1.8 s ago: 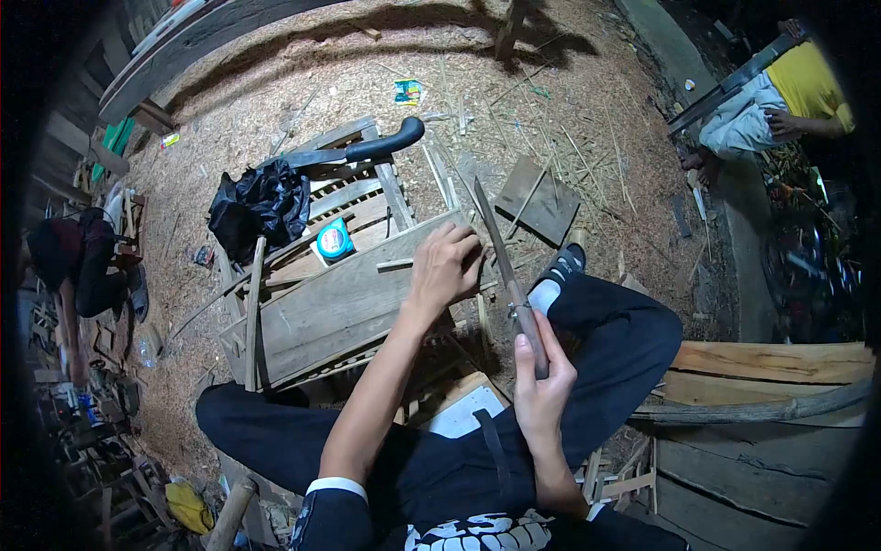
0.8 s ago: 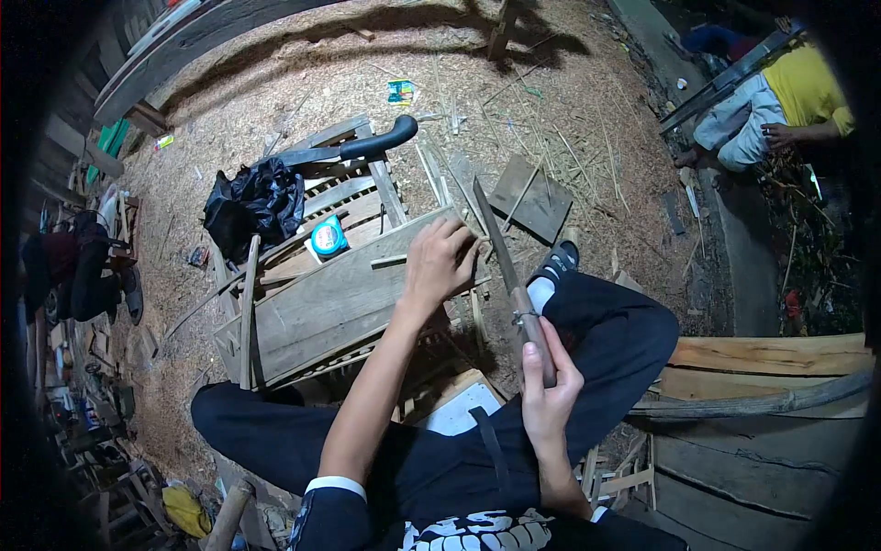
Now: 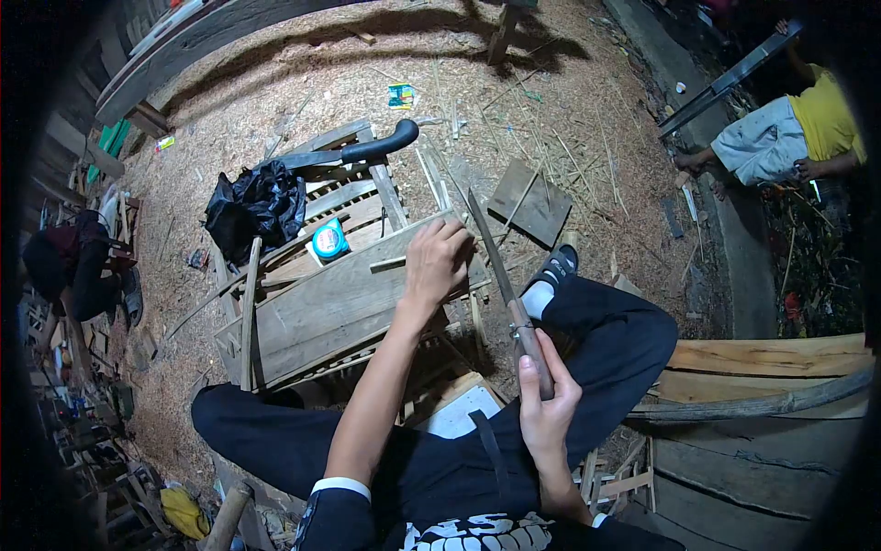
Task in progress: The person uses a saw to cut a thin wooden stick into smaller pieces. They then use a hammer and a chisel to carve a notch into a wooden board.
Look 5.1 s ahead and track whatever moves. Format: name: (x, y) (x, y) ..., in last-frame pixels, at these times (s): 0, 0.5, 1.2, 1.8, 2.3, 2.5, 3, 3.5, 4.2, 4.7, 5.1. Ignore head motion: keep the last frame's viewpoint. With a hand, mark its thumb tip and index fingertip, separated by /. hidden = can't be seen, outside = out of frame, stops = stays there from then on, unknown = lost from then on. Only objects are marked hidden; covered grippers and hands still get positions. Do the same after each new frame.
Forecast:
hand saw with brown handle: (513, 300) (511, 297) (507, 294) (508, 293) (506, 294) (507, 295) (507, 285) (498, 280) (507, 301) (508, 303) (501, 290)
right hand: (524, 356)/(537, 331) (522, 348)/(535, 324) (520, 349)/(530, 325) (522, 350)/(533, 328) (518, 346)/(530, 322) (518, 349)/(529, 324) (523, 329)/(531, 308) (508, 332)/(520, 306) (522, 357)/(533, 328) (523, 359)/(533, 329) (514, 344)/(525, 318)

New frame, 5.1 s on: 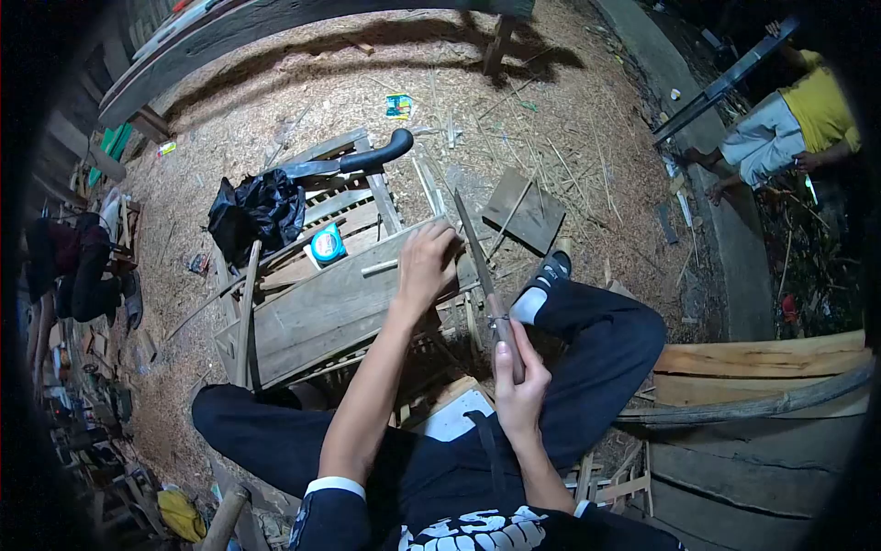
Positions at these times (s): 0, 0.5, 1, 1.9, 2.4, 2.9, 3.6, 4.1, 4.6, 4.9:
hand saw with brown handle: (490, 292) (489, 285) (493, 296) (485, 275) (491, 289) (465, 289) (317, 293) (311, 249) (323, 229) (309, 241)
thin wooden stick: (396, 263) (396, 266) (396, 266) (395, 268) (397, 270) (385, 264) (234, 294) (217, 306) (233, 323) (267, 319)
left hand: (454, 250)/(453, 234) (454, 253)/(454, 239) (459, 251)/(454, 242) (460, 247)/(451, 240) (461, 244)/(452, 241) (423, 256)/(425, 240) (247, 271)/(246, 265) (230, 282)/(224, 276) (261, 307)/(250, 297) (295, 306)/(285, 298)
right hand: (503, 344)/(514, 319) (504, 336)/(514, 312) (506, 345)/(515, 322) (498, 321)/(509, 299) (504, 342)/(512, 319) (488, 361)/(500, 328) (348, 358)/(348, 322) (315, 309)/(316, 271) (333, 283)/(318, 252) (340, 281)/(322, 245)

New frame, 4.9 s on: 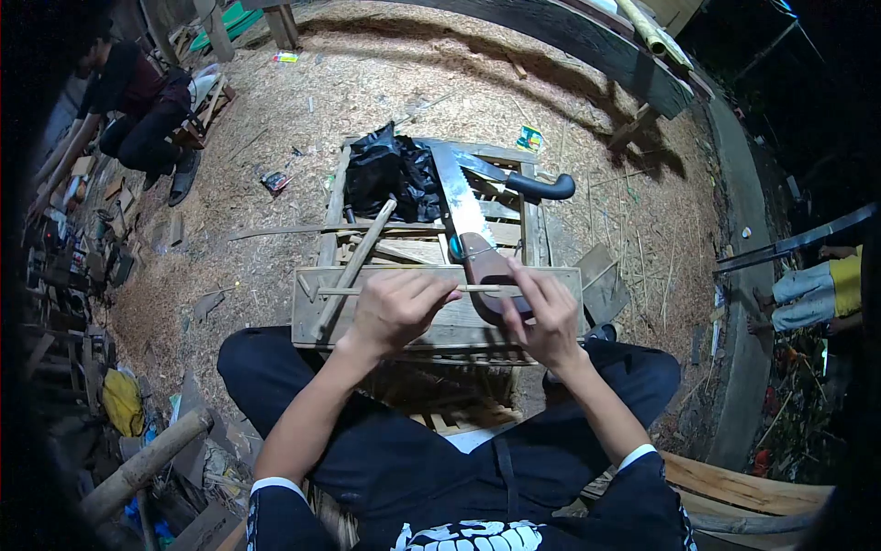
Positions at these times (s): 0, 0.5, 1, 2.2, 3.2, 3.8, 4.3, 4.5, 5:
thin wooden stick: (413, 289) (454, 295) (441, 309) (447, 308) (432, 301) (433, 300) (449, 309) (449, 304) (436, 300)
left hand: (452, 292)/(448, 280) (479, 305)/(480, 289) (481, 323)/(468, 313) (482, 319)/(482, 307) (461, 305)/(471, 287) (475, 309)/(470, 298) (479, 325)/(484, 310) (472, 314)/(485, 299) (453, 311)/(474, 283)
right hand: (505, 290)/(513, 252) (509, 309)/(513, 295) (500, 336)/(499, 316) (505, 325)/(503, 311) (499, 302)/(492, 287) (492, 313)/(496, 305) (504, 324)/(505, 313) (508, 316)/(500, 300) (499, 302)/(489, 289)

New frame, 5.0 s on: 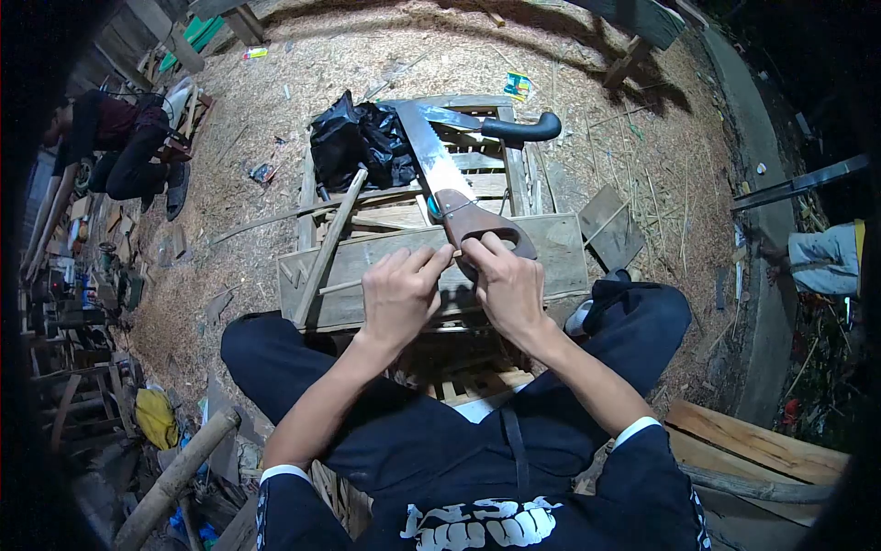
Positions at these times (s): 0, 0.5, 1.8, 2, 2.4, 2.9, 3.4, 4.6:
left hand: (431, 276)/(447, 244) (443, 272)/(450, 246) (458, 273)/(459, 256) (455, 277)/(458, 259) (443, 277)/(456, 255) (437, 276)/(445, 254) (441, 264)/(447, 244) (453, 271)/(442, 261)
right hand: (482, 261)/(468, 248) (473, 254)/(474, 245) (488, 272)/(490, 257) (483, 276)/(483, 259) (477, 268)/(477, 257) (482, 267)/(466, 252) (468, 269)/(471, 256) (473, 274)/(473, 255)

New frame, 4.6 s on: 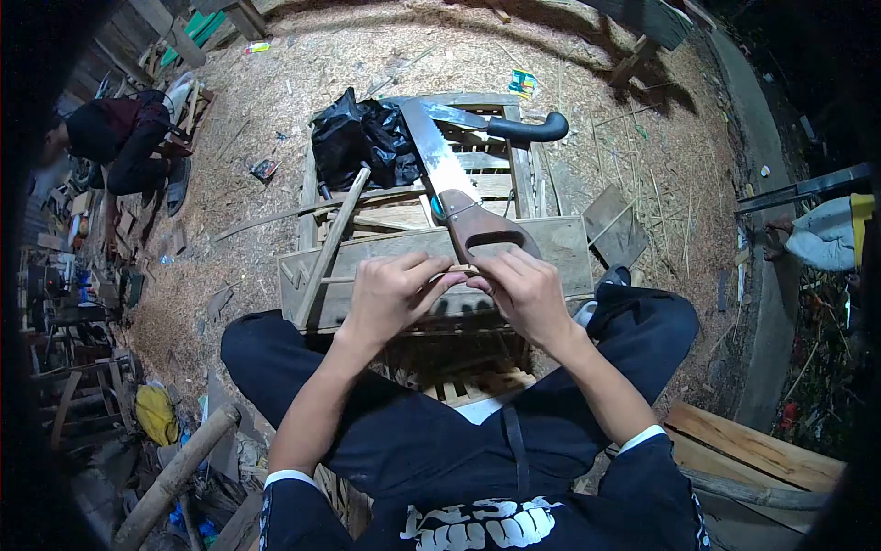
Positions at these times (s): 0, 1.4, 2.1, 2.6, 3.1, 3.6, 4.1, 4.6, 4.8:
thin wooden stick: (410, 273) (403, 280) (396, 272) (399, 271) (392, 235) (415, 210) (423, 193) (404, 173) (404, 173)
short wooden stick piece: hidden (478, 281) (461, 270) (461, 271) (498, 254) (501, 250) (490, 257) (477, 248) (467, 253)
left hand: (457, 275)/(446, 265) (457, 292)/(467, 274) (443, 278)/(444, 256) (444, 280)/(447, 256) (422, 240)/(427, 219) (417, 244)/(431, 217) (426, 228)/(422, 208) (410, 231)/(403, 205) (388, 236)/(378, 207)
right hand: (478, 278)/(478, 259) (478, 289)/(475, 269) (465, 280)/(463, 256) (465, 284)/(460, 254) (480, 273)/(498, 233) (486, 266)/(500, 231) (478, 272)/(487, 234) (482, 257)/(484, 230) (477, 265)/(469, 246)

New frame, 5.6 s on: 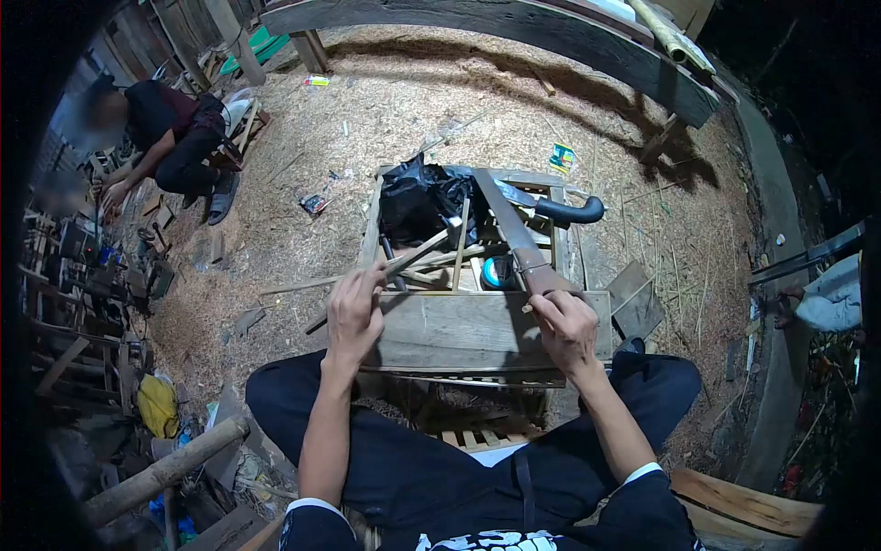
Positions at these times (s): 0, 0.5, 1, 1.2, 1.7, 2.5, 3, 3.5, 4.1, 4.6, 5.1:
hand saw with brown handle: (522, 245) (526, 218) stops
short wooden stick piece: (527, 307) hidden hidden hidden hidden hidden (498, 332) (468, 338) stops
thick bamboo stick: (388, 270) (434, 247) stops
grey wooden board: (468, 331) (468, 331) (468, 331) (468, 331) (473, 335) (509, 352) (504, 354) stops
left hand: (373, 295)/(382, 264) (430, 260)/(445, 239) (459, 271)/(460, 259) (470, 313)/(475, 282) (446, 382)/(480, 311) (494, 366)/(501, 317) (433, 328)/(437, 296) (439, 355)/(426, 292) (459, 354)/(462, 320) (449, 341)/(450, 314) (433, 302)/(434, 276)
right hand: (537, 307)/(532, 295) (545, 274)/(535, 265) (536, 277)/(528, 265) (522, 304)/(512, 288) (525, 316)/(521, 304) (524, 338)/(521, 318) (499, 334)/(504, 324) (472, 347)/(481, 313) (472, 352)/(477, 322) (473, 349)/(478, 316) (473, 294)/(470, 271)

